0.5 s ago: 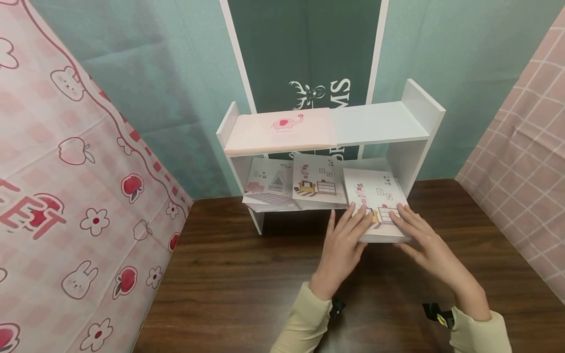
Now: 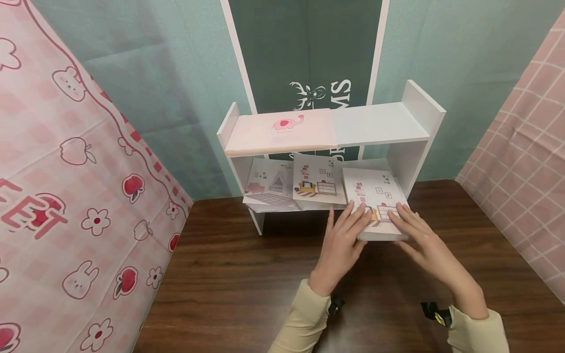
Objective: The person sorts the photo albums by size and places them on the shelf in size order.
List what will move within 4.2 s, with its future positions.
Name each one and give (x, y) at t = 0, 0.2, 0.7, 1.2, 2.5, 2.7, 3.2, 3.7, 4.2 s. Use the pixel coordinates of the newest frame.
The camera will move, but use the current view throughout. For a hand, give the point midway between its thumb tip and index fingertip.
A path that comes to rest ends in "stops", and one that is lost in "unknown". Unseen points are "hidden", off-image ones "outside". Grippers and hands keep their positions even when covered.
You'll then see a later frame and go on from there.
white photo album with cartoon room illustration: (376, 201) (375, 200) (375, 200) (374, 200) (373, 195) (372, 194) (372, 193) stops
right hand: (402, 232) (402, 231) (399, 230) (399, 229) (397, 224) (397, 223) (396, 221) (394, 219) (392, 216)

